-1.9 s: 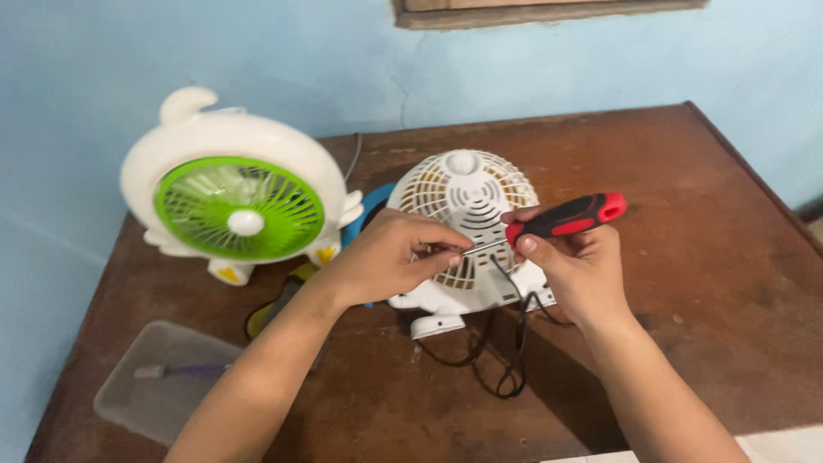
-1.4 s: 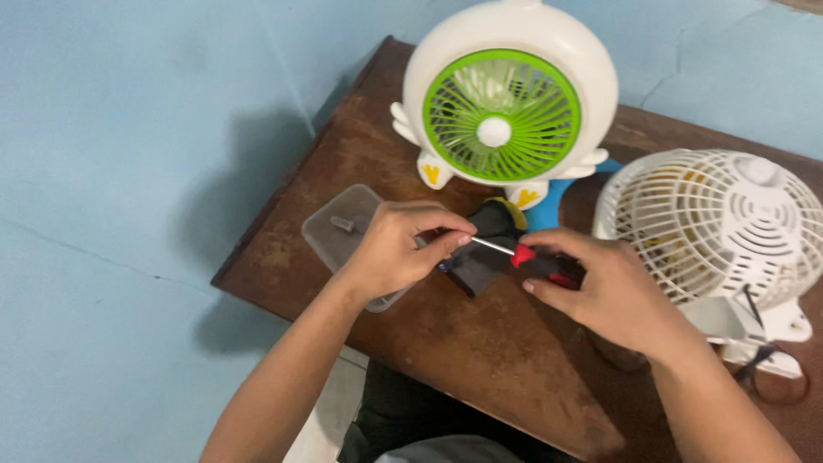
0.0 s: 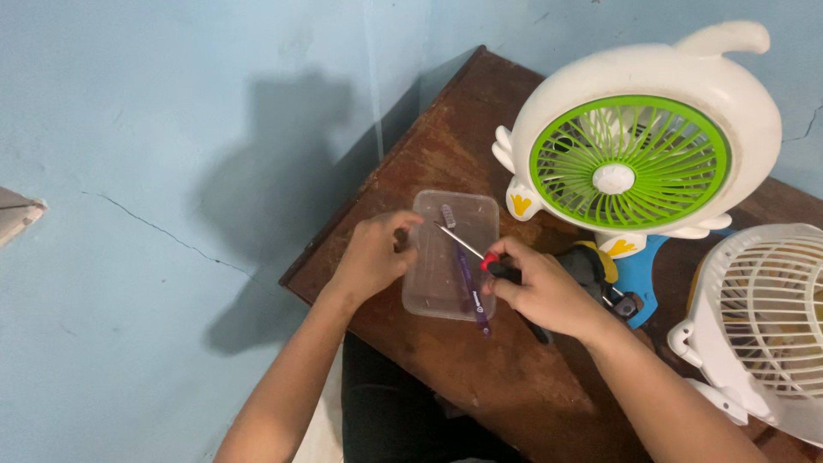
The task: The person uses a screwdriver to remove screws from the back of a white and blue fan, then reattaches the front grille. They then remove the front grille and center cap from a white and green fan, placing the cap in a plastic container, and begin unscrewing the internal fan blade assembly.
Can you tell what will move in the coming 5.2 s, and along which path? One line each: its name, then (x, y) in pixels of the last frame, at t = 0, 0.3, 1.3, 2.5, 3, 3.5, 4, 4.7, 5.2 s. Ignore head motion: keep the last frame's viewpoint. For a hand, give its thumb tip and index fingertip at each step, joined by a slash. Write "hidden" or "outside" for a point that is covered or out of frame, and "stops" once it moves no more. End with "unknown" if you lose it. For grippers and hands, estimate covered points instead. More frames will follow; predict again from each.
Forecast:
red and black screwdriver: (494, 265) (491, 254) (484, 241) (530, 238) (534, 241) (550, 235) (691, 232) outside outside
yellow and white desk fan: (765, 328) (765, 328) (765, 328) (765, 328) (765, 328) (765, 328) (765, 328) (770, 318) (762, 309)
purple toothbrush: (465, 271) (439, 283) (436, 281) (437, 260) stops
small metal screw: hidden hidden hidden (431, 235) (435, 239) (452, 246) (542, 258) (811, 386) outside
left hand: (414, 248)/(422, 215) (439, 225)/(452, 204) (399, 255)/(402, 255) (424, 245)/(426, 230) (423, 242)/(430, 233) (441, 253)/(445, 243) (519, 248)/(531, 219) (752, 337)/outside outside
right hand: (490, 284)/(488, 263) (477, 274)/(486, 256) (469, 260)/(477, 245) (538, 257)/(527, 224) (540, 260)/(531, 228) (566, 236)/(564, 200) (731, 224)/(774, 179) outside outside

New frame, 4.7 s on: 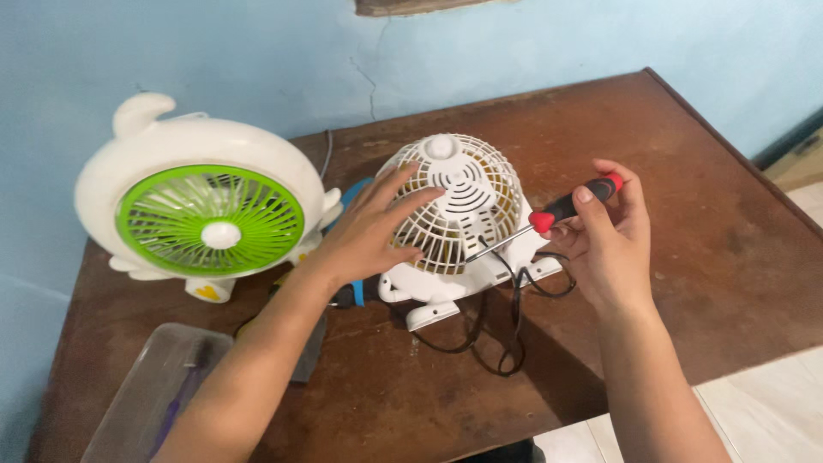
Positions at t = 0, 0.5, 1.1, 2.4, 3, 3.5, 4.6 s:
red and black screwdriver: (558, 212) (593, 222) (583, 220) (416, 180) (406, 190) (477, 222) (546, 241)
yellow and white desk fan: (453, 219) (451, 212) (460, 217) (479, 218) (482, 226) (478, 213) (488, 198)
small metal screw: (463, 262) (499, 257) (504, 263) hidden hidden hidden hidden
left hand: (420, 259)/(439, 192) (469, 242)/(469, 200) (446, 278)/(460, 202) (375, 211)/(387, 194) (389, 236)/(393, 219) (454, 271)/(435, 262) (560, 260)/(549, 216)
right hand: (583, 193)/(598, 166) (621, 207)/(639, 183) (606, 199)/(615, 180) (402, 183)/(418, 136) (392, 204)/(395, 157) (469, 242)/(467, 190) (512, 254)/(534, 247)

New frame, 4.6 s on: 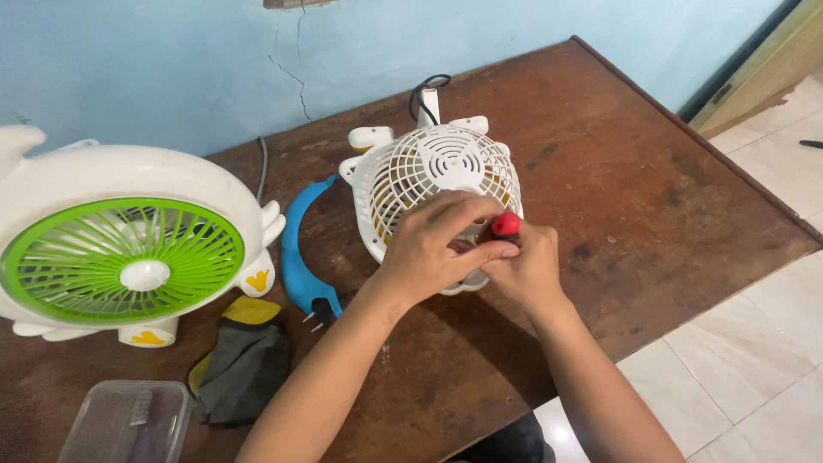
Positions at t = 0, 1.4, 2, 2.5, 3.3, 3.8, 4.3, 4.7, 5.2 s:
red and black screwdriver: (500, 231) (496, 234) (485, 235) (482, 234) (491, 238) (478, 235) (480, 240) stops
left hand: (516, 251)/(500, 208) (506, 250)/(506, 220) (501, 248)/(495, 221) (502, 249)/(492, 218) (490, 240)/(505, 220) (489, 242)/(490, 221) (492, 251)/(488, 225) (494, 269)/(487, 233) (486, 249)/(486, 228)
right hand: (469, 247)/(490, 237) (478, 262)/(480, 227) (476, 267)/(474, 229) (469, 272)/(476, 232) (469, 260)/(475, 233) (466, 264)/(469, 244) (471, 266)/(465, 236) (471, 269)/(470, 218) (471, 276)/(467, 235)

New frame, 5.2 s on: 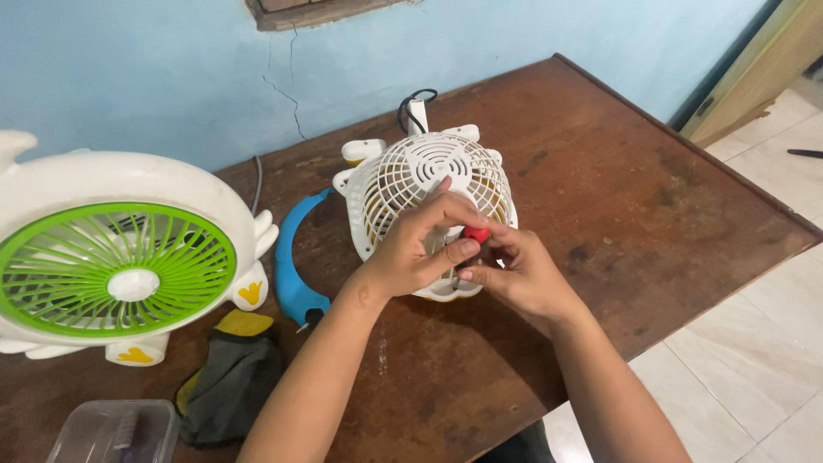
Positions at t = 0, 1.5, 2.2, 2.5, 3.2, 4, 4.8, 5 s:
red and black screwdriver: (471, 244) (473, 243) (478, 240) (477, 244) (478, 242) (476, 237) (492, 240) (557, 212)
left hand: (477, 248)/(476, 228) (472, 240)/(486, 224) (482, 249)/(492, 218) (481, 250)/(494, 221) (475, 244)/(498, 222) (489, 255)/(495, 216) (466, 238)/(474, 203) (383, 223)/(381, 194)
right hand: (464, 277)/(459, 237) (464, 267)/(464, 252) (457, 265)/(469, 239) (470, 273)/(468, 259) (463, 273)/(471, 249) (464, 269)/(468, 245) (476, 260)/(480, 237) (541, 234)/(544, 214)

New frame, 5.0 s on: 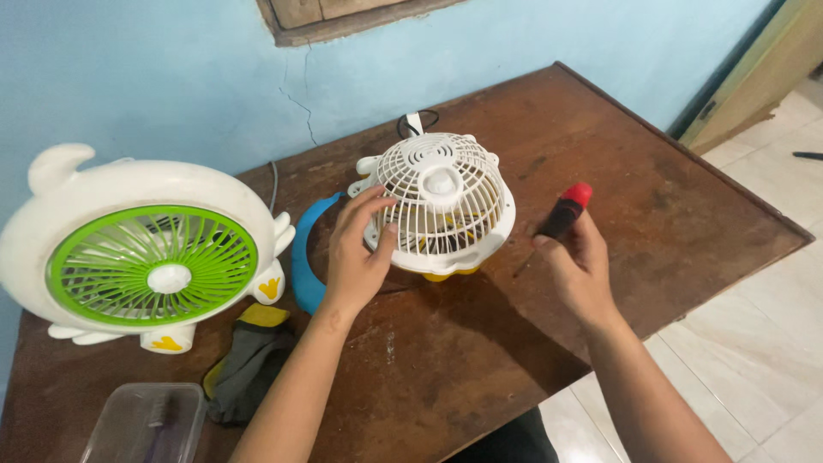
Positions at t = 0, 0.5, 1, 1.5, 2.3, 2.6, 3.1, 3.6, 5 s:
red and black screwdriver: (557, 221) (521, 241) (556, 214) (573, 176) (541, 283) (563, 276) (552, 284) stops
yellow and white desk fan: (440, 206) (438, 208) (456, 183) (467, 175) (478, 163) stops
curved blue plastic trim: (301, 257) (301, 257) (301, 257) (301, 257) (301, 257) (301, 257) (327, 254) (342, 216) (489, 283)
left hand: (391, 230)/(390, 203) (389, 265)/(361, 205) (402, 237)/(372, 191) (405, 169)/(370, 150) (489, 278)/(494, 272) (372, 299)/(378, 277) (332, 302)/(350, 298) (369, 292)/(381, 287) (400, 250)/(391, 220)
right hand: (542, 241)/(544, 222) (529, 248)/(515, 219) (539, 218)/(535, 182) (546, 168)/(551, 148) (549, 294)/(529, 268) (510, 302)/(483, 280) (402, 321)/(386, 305) (437, 320)/(419, 300) (567, 278)/(569, 267)

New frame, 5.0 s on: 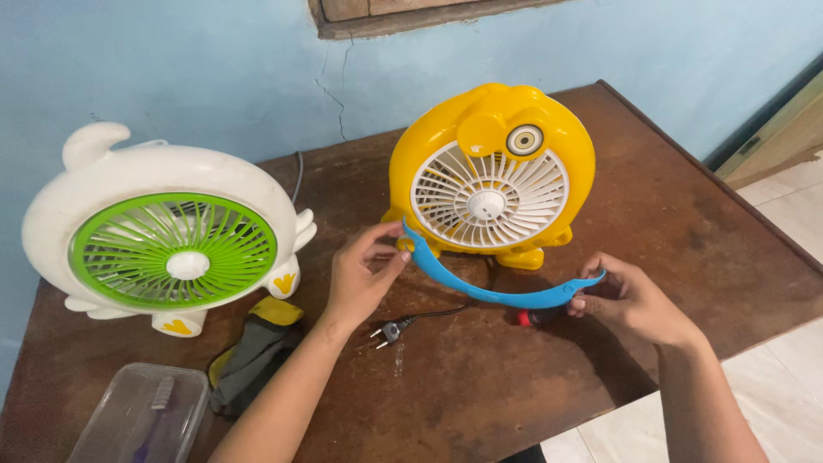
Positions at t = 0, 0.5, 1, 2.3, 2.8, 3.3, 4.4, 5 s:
yellow and white desk fan: (491, 180) (491, 180) (497, 164) (495, 171) (496, 174) stops
curved blue plastic trim: (495, 296) (487, 270) (489, 250) (481, 247) stops
left hand: (407, 254)/(400, 222) (416, 248)/(389, 204) (426, 227)/(402, 180) (420, 222)/(401, 180) (413, 229)/(401, 187) (395, 217)/(402, 194) (424, 236)/(406, 193) (455, 261)/(400, 190)
right hand: (578, 299)/(582, 288) (565, 269)/(565, 252) (558, 247)/(568, 222) (556, 237)/(557, 205) (570, 227)/(558, 212) (573, 228)/(553, 213) (559, 240)/(561, 205) (539, 246)/(562, 206)

